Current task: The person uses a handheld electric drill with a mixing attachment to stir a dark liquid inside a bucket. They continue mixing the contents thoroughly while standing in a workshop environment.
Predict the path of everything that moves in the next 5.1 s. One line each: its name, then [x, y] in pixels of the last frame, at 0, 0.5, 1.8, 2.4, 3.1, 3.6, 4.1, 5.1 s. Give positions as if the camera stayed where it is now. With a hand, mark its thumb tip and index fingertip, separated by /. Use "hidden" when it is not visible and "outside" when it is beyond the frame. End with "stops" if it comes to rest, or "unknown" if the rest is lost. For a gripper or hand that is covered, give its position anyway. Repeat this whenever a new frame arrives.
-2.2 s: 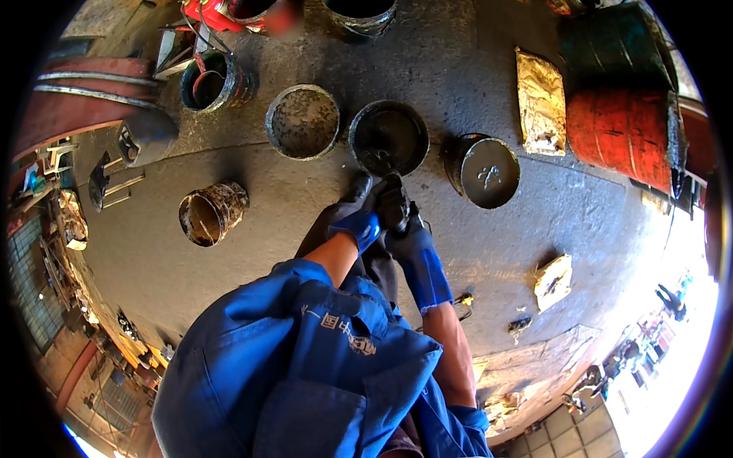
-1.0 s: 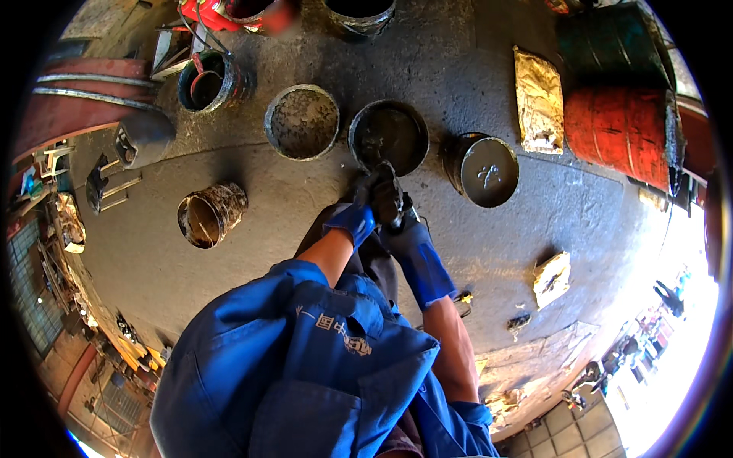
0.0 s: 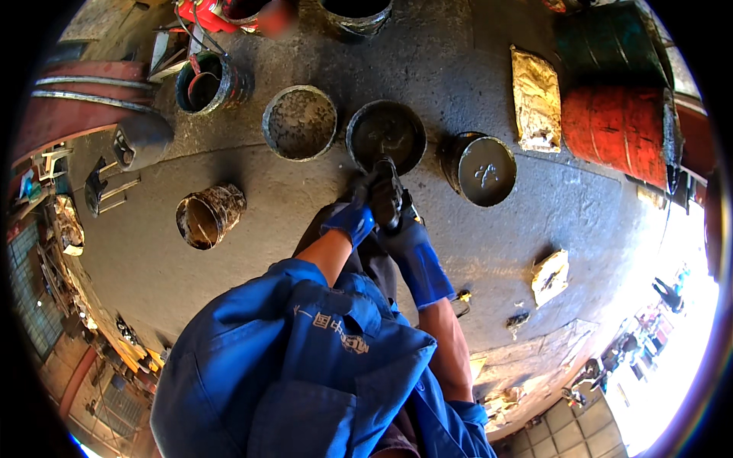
left hand: [379, 173]/[374, 179] [384, 174]/[380, 185] [392, 180]/[380, 194] [387, 180]/[375, 195] [385, 178]/[372, 192] [383, 173]/[372, 190] [382, 170]/[374, 188] [397, 179]/[386, 188]
right hand: [385, 231]/[391, 214] [387, 235]/[393, 218] [387, 236]/[394, 219] [383, 235]/[386, 215] [380, 237]/[386, 218] [379, 235]/[387, 217] [383, 237]/[392, 218] [387, 241]/[397, 228]

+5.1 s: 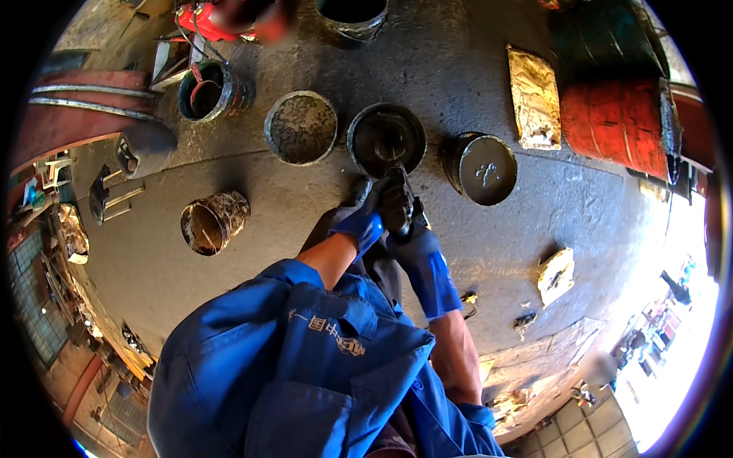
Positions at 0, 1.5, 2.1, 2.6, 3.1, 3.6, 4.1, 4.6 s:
left hand: [396, 178]/[386, 187] [383, 186]/[376, 195] [382, 181]/[375, 191] [378, 180]/[371, 191] [379, 175]/[372, 187] [380, 170]/[373, 185] [389, 174]/[379, 185] [391, 172]/[383, 185]

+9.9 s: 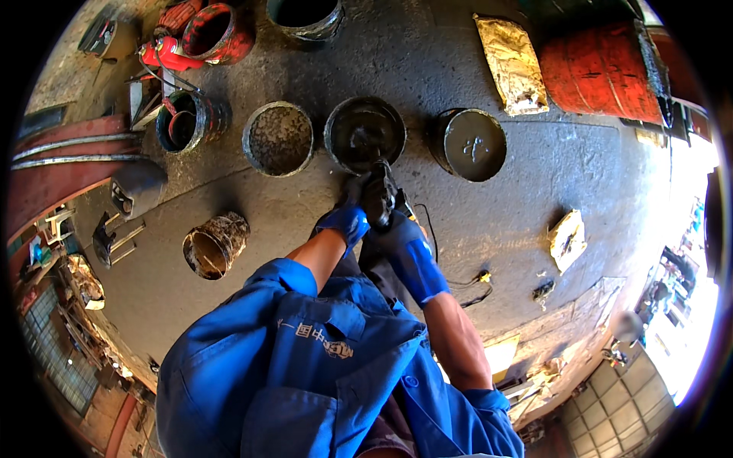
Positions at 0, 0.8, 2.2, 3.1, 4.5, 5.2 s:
black electric drill with mixing attachment: [379, 196] [377, 198] [369, 197] [362, 195] stops
left hand: [377, 167]/[367, 183] [369, 175]/[372, 180] [362, 176]/[354, 189] [349, 172]/[356, 180] [354, 171]/[362, 171] [355, 168]/[350, 180]
right hand: [372, 231]/[380, 223] [370, 234]/[379, 227] [364, 232]/[372, 218] [359, 230]/[365, 214] unknown

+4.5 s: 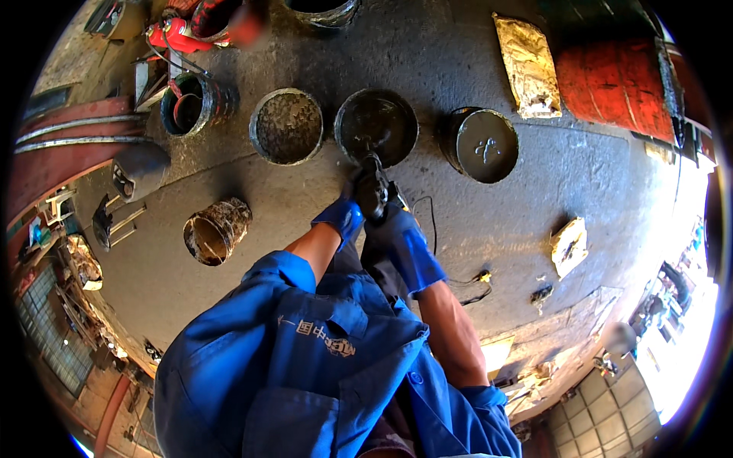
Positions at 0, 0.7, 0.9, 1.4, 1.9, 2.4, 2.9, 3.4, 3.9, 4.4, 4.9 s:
left hand: [362, 166]/[370, 166] [363, 163]/[357, 176] [369, 165]/[360, 177] [364, 165]/[357, 176] [362, 166]/[360, 173] [366, 167]/[361, 175] [357, 173]/[354, 185] [346, 190]/[343, 203] [346, 192]/[342, 205] [348, 188]/[345, 201] [365, 168]/[362, 182]

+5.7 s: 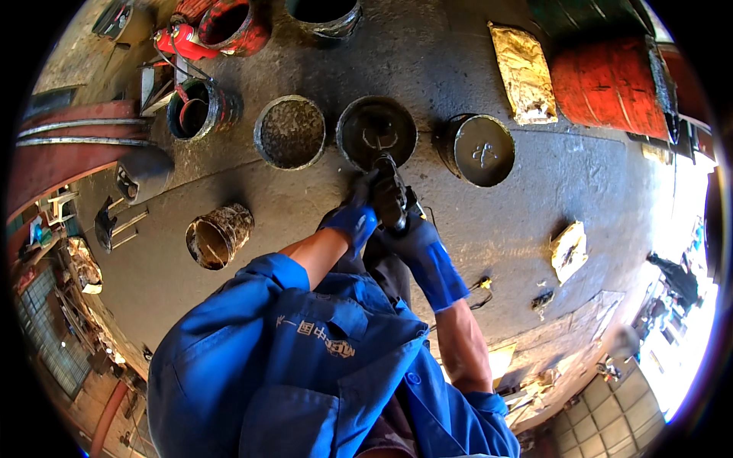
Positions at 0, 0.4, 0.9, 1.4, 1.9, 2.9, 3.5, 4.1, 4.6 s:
black electric drill with mixing attachment: [389, 196] [393, 199] [394, 202] [393, 204] [389, 204] [386, 201] [397, 218] [397, 225] [414, 243]
left hand: [376, 165]/[372, 182] [380, 169]/[376, 179] [386, 175]/[382, 183] [387, 184]/[379, 189] [384, 181]/[378, 189] [375, 175]/[376, 183] [380, 172]/[400, 189] [388, 178]/[406, 201] [400, 188]/[417, 210]
right hand: [379, 236]/[390, 222] [383, 240]/[395, 227] [387, 243]/[397, 232] [386, 242]/[397, 235] [381, 244]/[395, 232] [377, 241]/[390, 227] [391, 264]/[401, 256] [389, 272]/[397, 260] [405, 291]/[413, 276]

